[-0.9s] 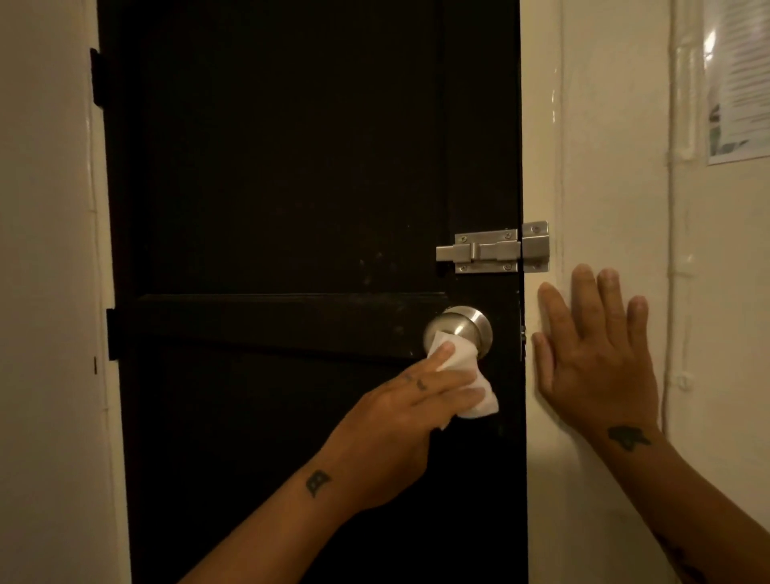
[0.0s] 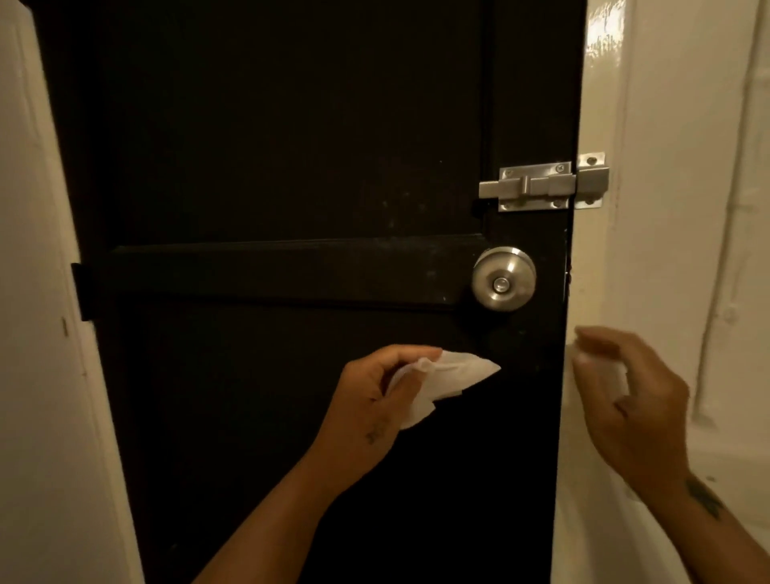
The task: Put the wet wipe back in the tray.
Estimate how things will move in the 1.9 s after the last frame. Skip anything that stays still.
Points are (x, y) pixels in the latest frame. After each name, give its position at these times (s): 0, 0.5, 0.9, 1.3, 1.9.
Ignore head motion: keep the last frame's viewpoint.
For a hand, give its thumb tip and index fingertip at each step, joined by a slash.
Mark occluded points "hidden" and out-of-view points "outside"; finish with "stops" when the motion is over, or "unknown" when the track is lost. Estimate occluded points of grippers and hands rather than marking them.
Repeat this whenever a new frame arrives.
white wet wipe: (440, 380) (482, 435) (583, 503) outside hidden
left hand: (424, 364)/(447, 350) (473, 402)/(489, 407) (524, 455)/(557, 467) outside unknown
right hand: (573, 349)/(561, 332) (509, 429)/(501, 405) (628, 463)/(618, 466) outside unknown

